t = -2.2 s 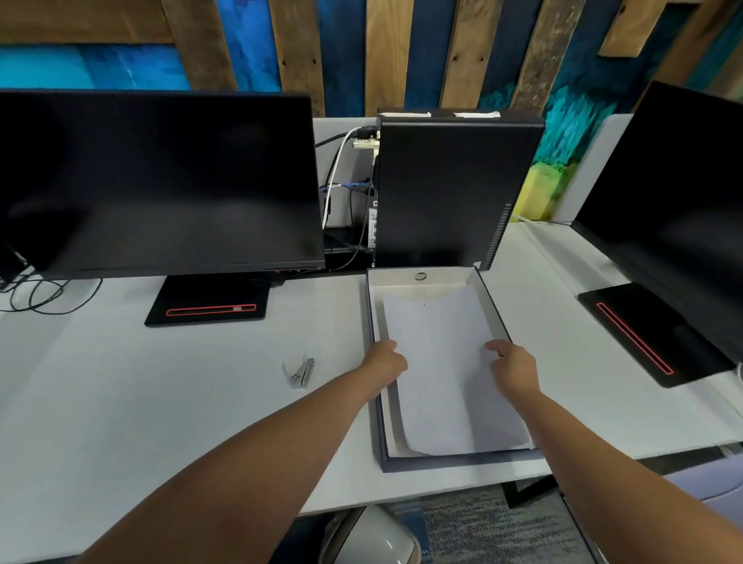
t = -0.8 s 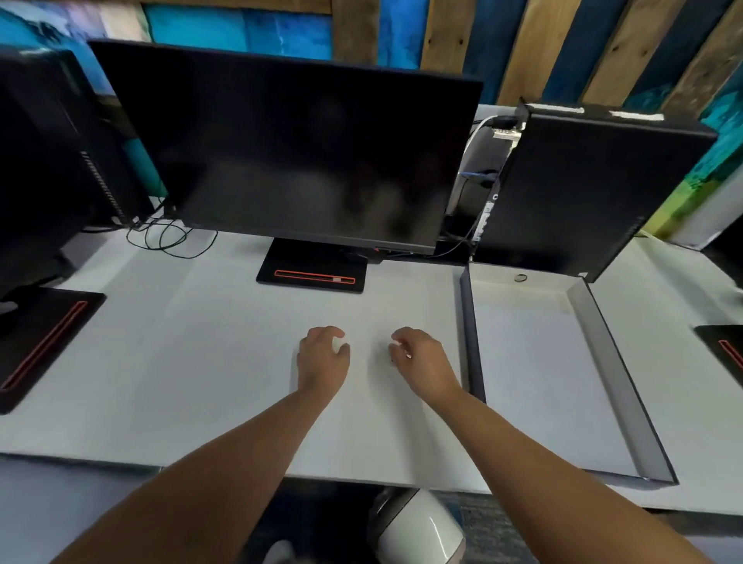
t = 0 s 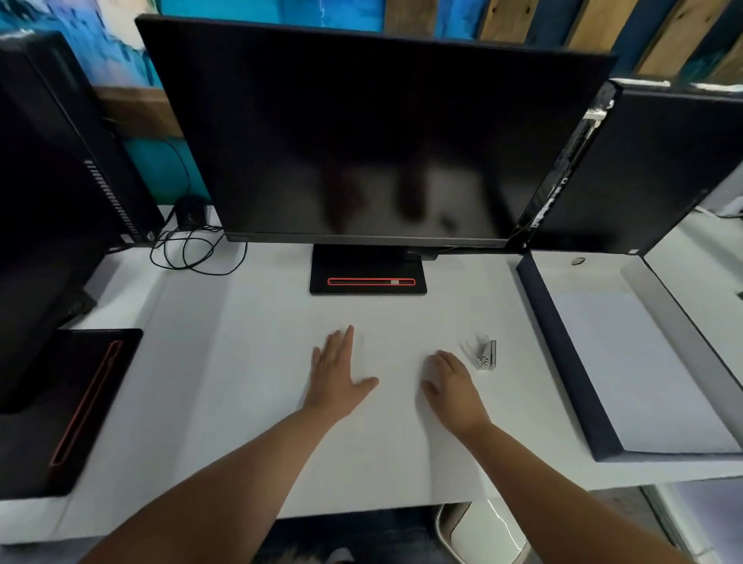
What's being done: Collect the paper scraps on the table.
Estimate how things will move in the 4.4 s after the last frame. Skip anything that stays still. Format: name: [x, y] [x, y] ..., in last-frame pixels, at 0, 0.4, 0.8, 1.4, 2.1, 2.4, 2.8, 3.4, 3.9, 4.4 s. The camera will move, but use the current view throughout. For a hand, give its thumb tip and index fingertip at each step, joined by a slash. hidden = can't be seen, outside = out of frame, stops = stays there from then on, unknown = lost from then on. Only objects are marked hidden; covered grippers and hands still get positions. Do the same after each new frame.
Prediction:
left hand: [373, 375]/[346, 325] [369, 383]/[349, 325] [362, 368]/[344, 325] [358, 353]/[348, 324] [353, 348]/[344, 323] [348, 349]/[341, 324] [359, 350]/[349, 324] [346, 341]/[353, 324] [309, 356]/[315, 331] [320, 352]/[324, 325]
right hand: [427, 384]/[432, 357] [429, 373]/[440, 341] [423, 367]/[460, 330] [411, 367]/[413, 341] [383, 331]/[389, 305] [392, 349]/[380, 331] [392, 344]/[383, 323] [377, 359]/[378, 330] [363, 385]/[363, 347] [345, 363]/[351, 331]

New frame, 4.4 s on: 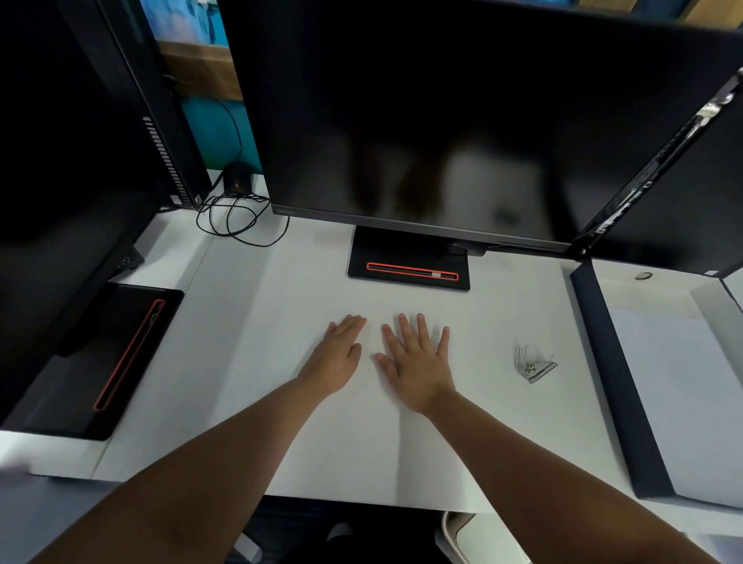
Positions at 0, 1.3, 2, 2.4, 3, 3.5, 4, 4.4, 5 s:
bunch of tiny white paper scraps: hidden hidden [414, 341] [405, 343] [391, 345] [378, 348] [362, 343] [350, 339] [348, 339]
left hand: [353, 339]/[360, 311] [386, 345]/[387, 319] [370, 356]/[373, 329] [378, 357]/[382, 329] [383, 332]/[388, 322] [370, 326]/[395, 325] [368, 327]/[397, 318] [355, 316]/[375, 313] [353, 316]/[373, 311]
right hand: [379, 353]/[387, 321] [403, 352]/[398, 337] [472, 377]/[469, 380] [425, 364]/[411, 343] [433, 355]/[422, 354] [387, 345]/[369, 343] [383, 347]/[368, 348] [431, 336]/[417, 328] [446, 346]/[422, 329]

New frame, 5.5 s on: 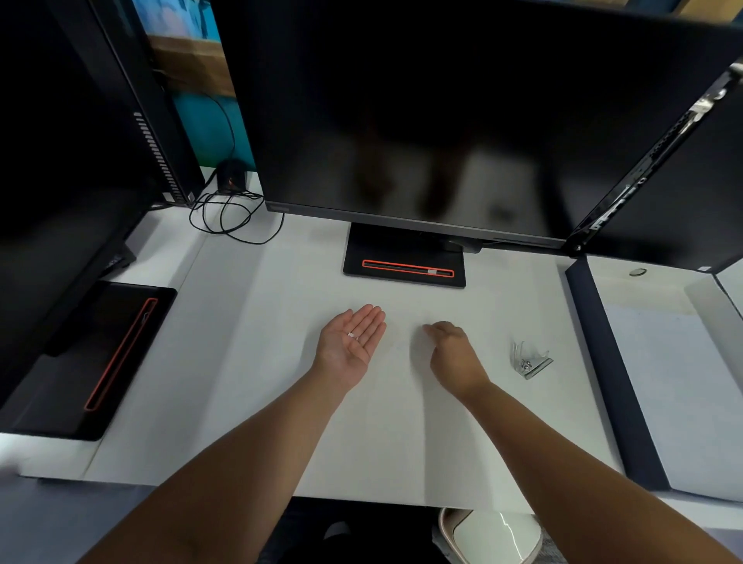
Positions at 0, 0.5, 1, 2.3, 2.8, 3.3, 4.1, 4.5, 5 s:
bunch of tiny white paper scraps: [352, 335] [352, 338] [355, 340] [354, 339] [351, 335] [358, 336] [373, 345] [369, 343] [365, 338]
left hand: [357, 312]/[376, 309] [357, 315]/[377, 312] [361, 319]/[381, 315] [351, 318]/[377, 314] [348, 314]/[374, 310] [357, 316]/[382, 313] [366, 324]/[393, 321] [363, 325]/[389, 323] [357, 320]/[383, 317]
right hand: [449, 350]/[427, 324] [435, 357]/[423, 339] [422, 347]/[418, 356] [434, 348]/[413, 334] [440, 353]/[409, 341] [423, 353]/[417, 354] [395, 345]/[382, 342] [425, 336]/[414, 327] [438, 359]/[426, 351]

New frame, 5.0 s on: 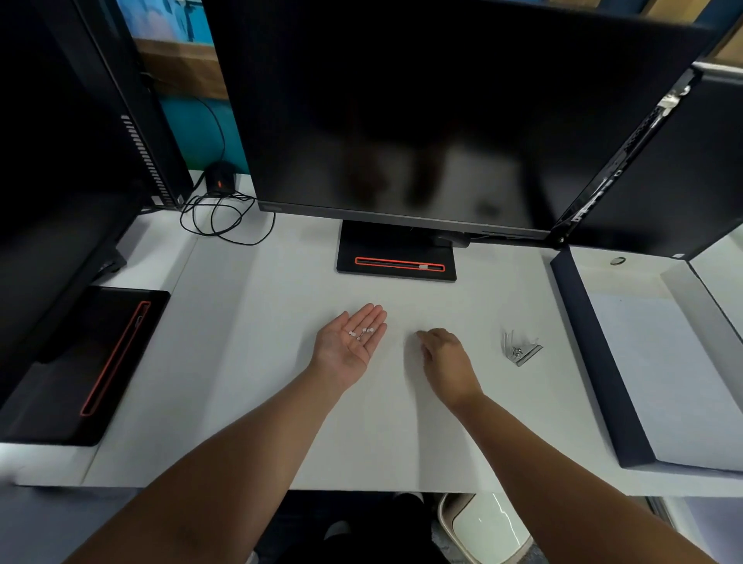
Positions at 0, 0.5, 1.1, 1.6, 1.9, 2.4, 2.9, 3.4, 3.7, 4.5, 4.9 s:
right hand: [433, 350]/[421, 343] [447, 354]/[432, 348] [427, 350]/[424, 355] [414, 356]/[403, 365] [410, 348]/[405, 353] [385, 326]/[371, 330] [383, 330]/[365, 328] [429, 345]/[405, 334] [435, 361]/[408, 350] [425, 385]/[427, 350] [429, 349]/[430, 350]

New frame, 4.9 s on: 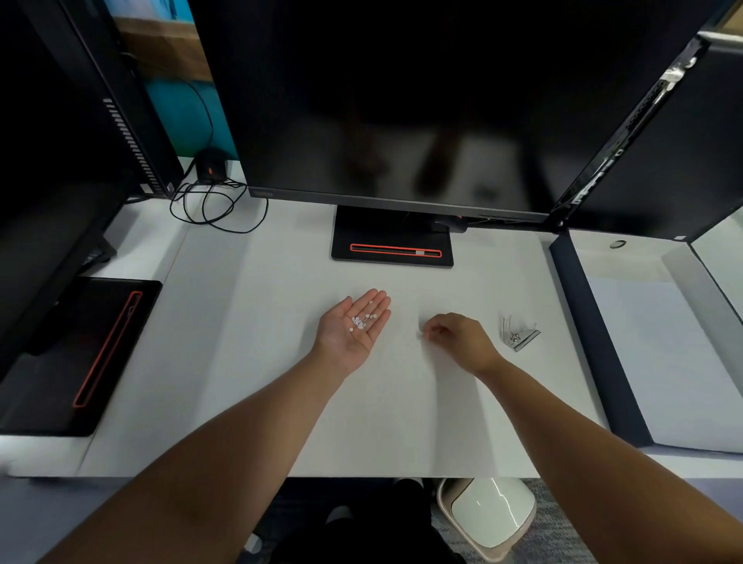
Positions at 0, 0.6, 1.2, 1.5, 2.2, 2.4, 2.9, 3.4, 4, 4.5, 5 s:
bunch of tiny white paper scraps: [360, 322] [364, 324] [372, 323] [370, 324] [348, 319] [350, 321] [364, 326] [384, 332] [361, 327] stops
left hand: [357, 300]/[382, 295] [359, 303]/[384, 299] [365, 302]/[390, 295] [363, 303]/[388, 297] [344, 300]/[367, 294] [345, 301]/[369, 296] [360, 306]/[386, 301] [377, 311]/[404, 307] [356, 308]/[382, 303] stops
right hand: [426, 336]/[427, 336] [417, 344]/[413, 350] [395, 310]/[385, 313] [391, 310]/[383, 312] [425, 352]/[413, 342] [431, 362]/[410, 343] [448, 351]/[417, 334] [404, 319]/[394, 318] [445, 353]/[422, 339] [437, 364]/[415, 346] [434, 378]/[410, 352]

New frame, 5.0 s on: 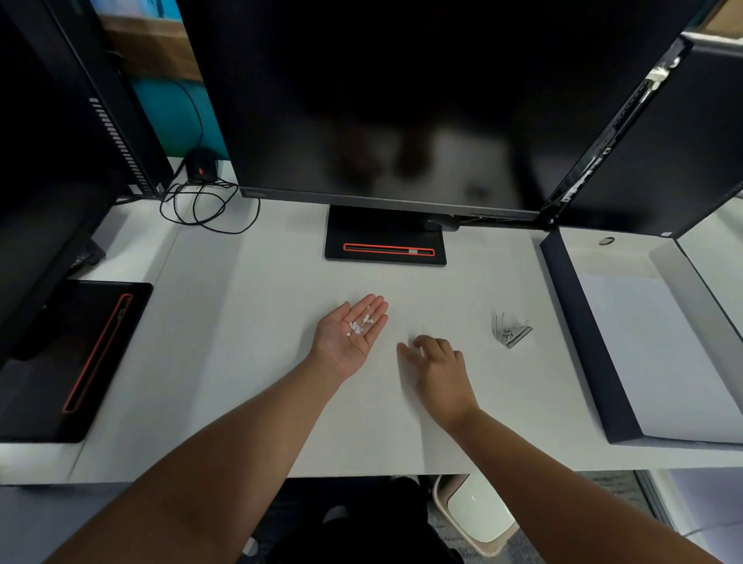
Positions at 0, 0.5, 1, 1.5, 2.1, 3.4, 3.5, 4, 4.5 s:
bunch of tiny white paper scraps: [359, 326] [375, 332] [366, 329] [355, 323] [365, 327] [341, 294] [340, 295] [336, 295] [345, 294]
left hand: [354, 305]/[380, 301] [368, 312]/[394, 309] [362, 307]/[389, 304] [350, 302]/[375, 298] [358, 308]/[383, 305] [334, 275]/[357, 266] [333, 277]/[356, 268] [327, 277]/[349, 268] [337, 278]/[360, 269]
right hand: [428, 376]/[404, 351] [398, 322]/[386, 314] [409, 310]/[400, 306] [432, 366]/[405, 344] [425, 330]/[403, 319] [392, 349]/[397, 315] [390, 333]/[397, 309] [406, 295]/[403, 275] [424, 298]/[397, 284]

